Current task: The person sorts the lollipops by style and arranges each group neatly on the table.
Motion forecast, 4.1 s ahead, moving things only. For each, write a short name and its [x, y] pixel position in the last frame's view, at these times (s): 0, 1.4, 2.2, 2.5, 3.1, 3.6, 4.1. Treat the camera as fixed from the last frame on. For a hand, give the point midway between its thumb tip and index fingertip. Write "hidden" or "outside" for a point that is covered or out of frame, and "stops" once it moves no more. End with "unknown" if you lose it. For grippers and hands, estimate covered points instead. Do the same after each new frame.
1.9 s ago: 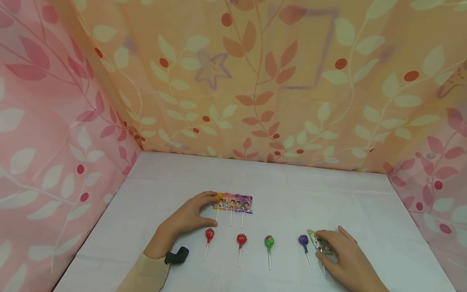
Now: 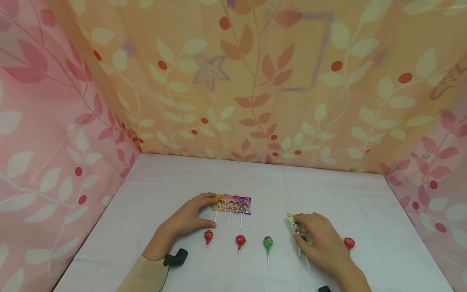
flat lollipop in green cartoon wrapper: [298, 227] [271, 210] [260, 206] [256, 206] stops
right hand: [294, 229] [267, 212] [256, 208] [252, 207] [248, 208] [248, 207] [249, 214]

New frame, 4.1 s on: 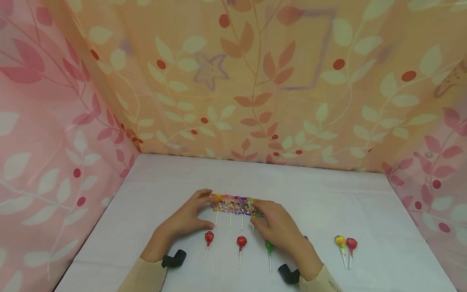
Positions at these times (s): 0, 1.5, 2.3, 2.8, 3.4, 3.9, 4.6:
round red lollipop: [242, 244] [240, 245] [238, 244] [231, 242] [224, 240] [217, 241] [218, 240]
left hand: [215, 215] [208, 251] [212, 249] stops
right hand: [251, 215] [236, 254] [234, 253] [227, 250] [221, 250] [214, 247] [215, 247]

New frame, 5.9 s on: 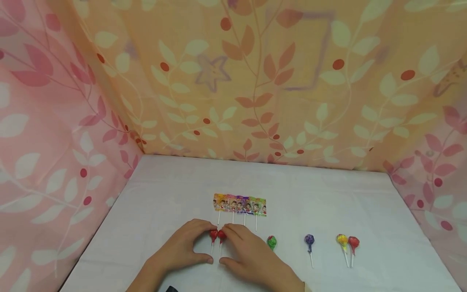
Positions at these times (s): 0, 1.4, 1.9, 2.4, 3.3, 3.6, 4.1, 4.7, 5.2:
round green lollipop: [272, 243] [271, 246] [272, 245] [272, 245] [268, 242] [263, 239] [252, 235] [240, 233] [233, 234]
right hand: [219, 246] [263, 253] [267, 255] [268, 254] [265, 252] [259, 250] [249, 244] [236, 242] [229, 244]

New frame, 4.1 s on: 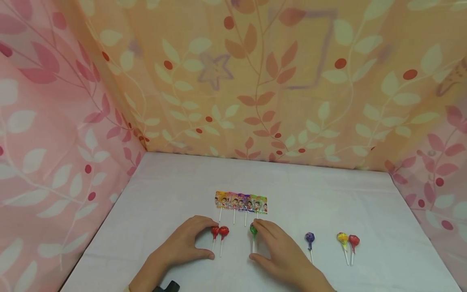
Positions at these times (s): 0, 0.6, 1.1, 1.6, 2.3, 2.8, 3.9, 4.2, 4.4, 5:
round green lollipop: [253, 232] [241, 230] [234, 231] stops
right hand: [250, 241] [237, 239] [230, 241] [229, 243] [228, 245] [227, 245] [234, 244] [241, 245] [248, 247] [268, 246]

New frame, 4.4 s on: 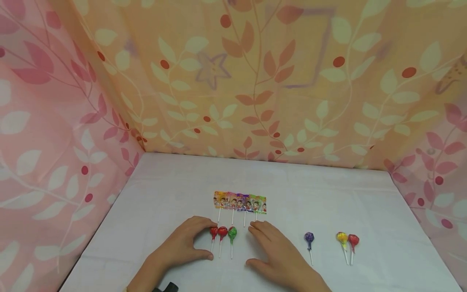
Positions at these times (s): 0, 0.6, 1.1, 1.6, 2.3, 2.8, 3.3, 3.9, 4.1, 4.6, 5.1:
round purple lollipop: [309, 239] [309, 239] hidden hidden [309, 240] [309, 241] [309, 240] [307, 240] [306, 239] [297, 235] [283, 231]
right hand: [247, 247] [267, 246] [282, 245] [294, 245] [307, 252] [307, 252] [307, 251] [304, 250] [303, 249] [296, 246] [282, 242]

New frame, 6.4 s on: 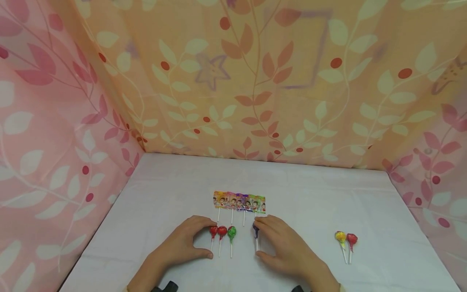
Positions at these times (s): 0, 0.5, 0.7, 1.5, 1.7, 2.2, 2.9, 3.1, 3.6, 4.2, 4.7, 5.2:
round purple lollipop: [256, 230] [246, 231] [244, 232] stops
right hand: [255, 240] [244, 241] [242, 241] [237, 245] [238, 245] [238, 244] [244, 243] [250, 243] [268, 244] [293, 241] [316, 237] [329, 234]

